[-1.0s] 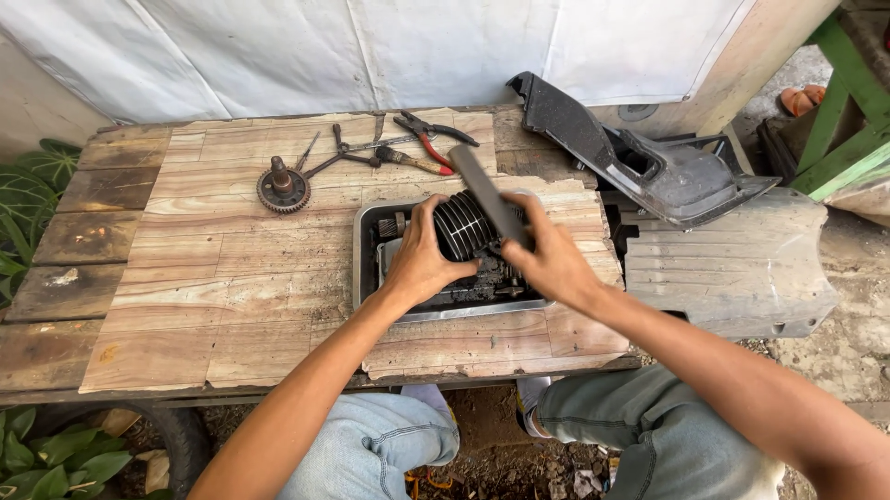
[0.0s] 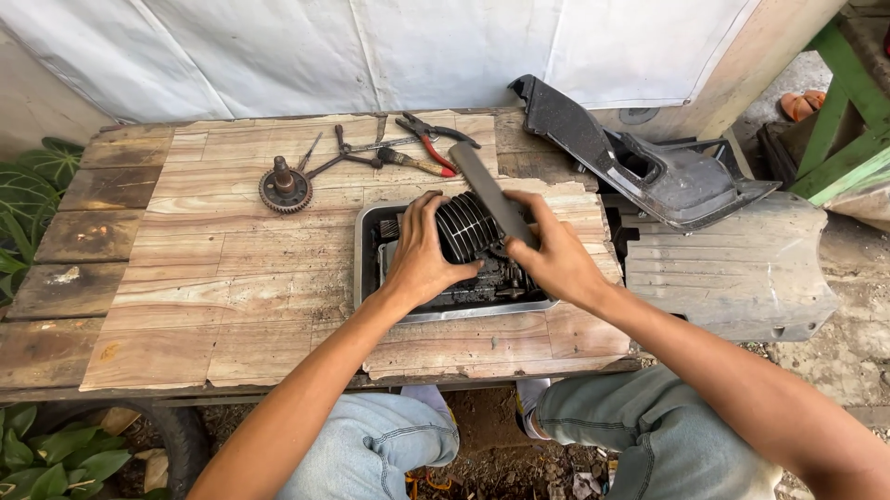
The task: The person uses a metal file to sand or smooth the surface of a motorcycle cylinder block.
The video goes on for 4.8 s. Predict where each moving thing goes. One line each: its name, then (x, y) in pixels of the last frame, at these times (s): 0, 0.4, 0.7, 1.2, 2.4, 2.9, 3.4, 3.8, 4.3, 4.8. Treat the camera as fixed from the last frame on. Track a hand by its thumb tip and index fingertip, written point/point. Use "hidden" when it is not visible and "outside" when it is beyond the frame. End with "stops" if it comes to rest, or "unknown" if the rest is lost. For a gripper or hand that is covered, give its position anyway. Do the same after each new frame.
left hand: (478, 269)/(439, 194) (480, 279)/(453, 204) (481, 276)/(457, 206) (477, 275)/(460, 210) (476, 274)/(455, 206) (476, 275)/(458, 210) (476, 275)/(454, 208) (474, 274)/(462, 216) (475, 273)/(445, 206) (475, 274)/(458, 211)
right hand: (512, 243)/(510, 191) (521, 234)/(522, 186) (514, 244)/(511, 194) (505, 249)/(502, 200) (504, 251)/(499, 204) (520, 231)/(521, 183) (496, 248)/(492, 197) (503, 254)/(499, 201) (499, 249)/(495, 198) (495, 242)/(492, 193)

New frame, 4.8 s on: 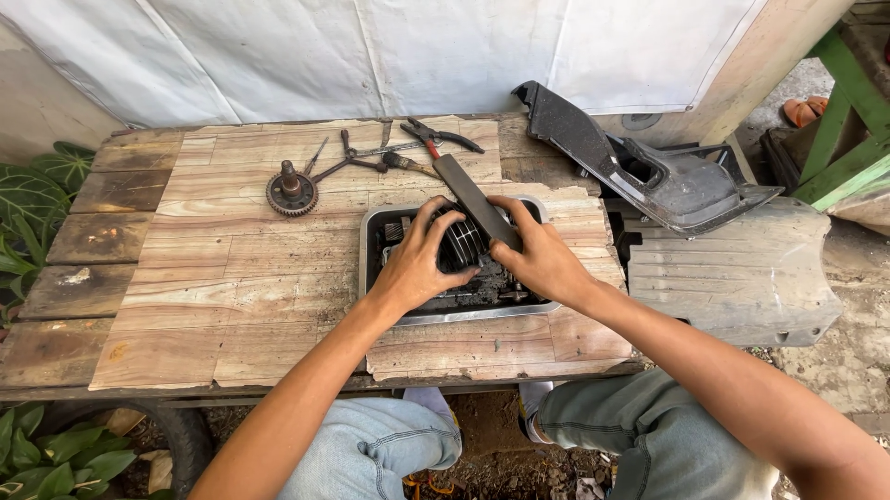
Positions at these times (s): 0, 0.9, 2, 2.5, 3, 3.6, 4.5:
right hand: (495, 247)/(493, 198) (498, 247)/(495, 201) (493, 240)/(493, 201) (501, 244)/(500, 206) (500, 252)/(499, 209) (500, 252)/(497, 208) (520, 241)/(510, 193)

